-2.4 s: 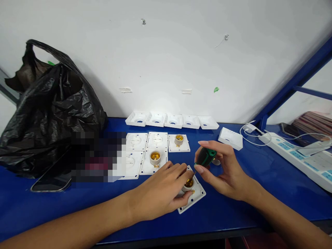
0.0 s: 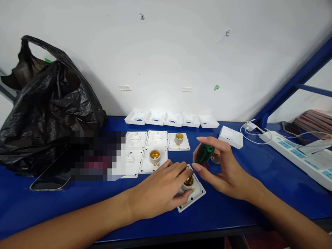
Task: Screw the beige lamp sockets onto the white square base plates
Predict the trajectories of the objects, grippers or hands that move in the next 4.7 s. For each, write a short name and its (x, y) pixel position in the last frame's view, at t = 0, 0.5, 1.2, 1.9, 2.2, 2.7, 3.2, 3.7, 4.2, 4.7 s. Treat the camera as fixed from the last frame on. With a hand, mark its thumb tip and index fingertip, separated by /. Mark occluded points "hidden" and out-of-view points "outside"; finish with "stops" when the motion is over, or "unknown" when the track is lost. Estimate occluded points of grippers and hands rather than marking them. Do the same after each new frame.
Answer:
left hand: (191, 189)/(191, 182) (190, 191)/(190, 182) (191, 190)/(190, 183) (191, 191)/(191, 181) (192, 192)/(192, 181) (193, 191)/(196, 175) (192, 192)/(193, 179) (193, 192)/(194, 176) (193, 192)/(194, 178) (192, 192)/(193, 179)
right hand: (196, 168)/(196, 140) (196, 167)/(196, 140) (196, 169)/(197, 142) (198, 170)/(201, 146) (199, 170)/(205, 147) (198, 168)/(201, 140) (196, 166)/(199, 136) (195, 167)/(198, 140) (194, 164)/(202, 133) (193, 169)/(201, 142)

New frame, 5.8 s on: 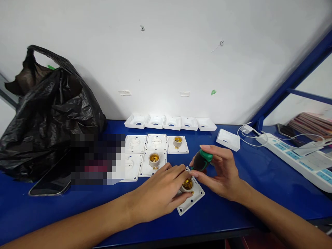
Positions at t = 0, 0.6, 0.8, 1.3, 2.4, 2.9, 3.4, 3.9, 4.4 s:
left hand: (192, 194)/(192, 183) (193, 194)/(190, 186) (193, 193)/(190, 186) (193, 193)/(191, 184) (193, 193)/(187, 189) stops
right hand: (193, 175)/(201, 149) (191, 176)/(199, 151) (192, 175)/(202, 151) (193, 174)/(197, 147) (191, 175)/(194, 146) (192, 175)/(191, 146) (191, 177)/(189, 147) stops

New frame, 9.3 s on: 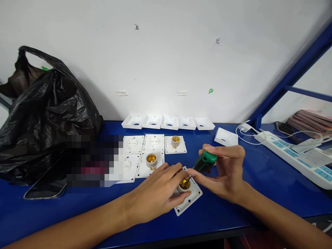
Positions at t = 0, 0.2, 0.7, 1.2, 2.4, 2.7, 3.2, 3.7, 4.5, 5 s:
green and black screwdriver: (202, 165) (207, 163) (198, 158) (198, 160) (205, 173) (203, 171) (200, 172) (198, 171) (195, 171) (195, 170)
left hand: (190, 193)/(188, 182) (190, 194)/(189, 181) (189, 194)/(189, 179) (189, 195)/(186, 180) (192, 197)/(190, 187) (192, 198)/(189, 188) (192, 196)/(189, 187) (193, 198)/(189, 188) stops
right hand: (191, 171)/(210, 147) (194, 166)/(214, 147) (193, 167)/(206, 144) (194, 169)/(207, 147) (200, 186)/(224, 160) (198, 182)/(219, 158) (197, 183)/(213, 158) (195, 182)/(210, 155) (193, 185)/(208, 158) (194, 184)/(207, 157)

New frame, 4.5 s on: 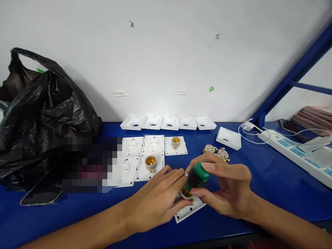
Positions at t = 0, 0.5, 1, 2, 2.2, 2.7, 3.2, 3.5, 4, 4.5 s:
green and black screwdriver: (196, 177) (195, 175) (198, 174) (192, 171) (191, 172) (198, 172) (192, 173) (190, 173) (202, 167) (205, 141)
white square base plate with beige lamp socket: (187, 198) (188, 198) (188, 198) (188, 197) (188, 198) (188, 197) (188, 198) (188, 198) (187, 191) (179, 164)
left hand: (193, 201)/(191, 191) (193, 201)/(191, 194) (194, 199)/(191, 193) (193, 201)/(193, 190) (194, 201)/(194, 190) (194, 200)/(189, 194) (194, 202)/(190, 197) (194, 201)/(191, 197) (191, 193)/(190, 184) (180, 166)/(184, 157)
right hand: (193, 191)/(209, 165) (194, 190)/(209, 163) (192, 190)/(205, 165) (191, 187)/(191, 161) (190, 185)/(190, 163) (192, 183)/(194, 165) (191, 187)/(192, 170) (194, 186)/(188, 170) (200, 176)/(213, 157) (202, 143)/(212, 128)

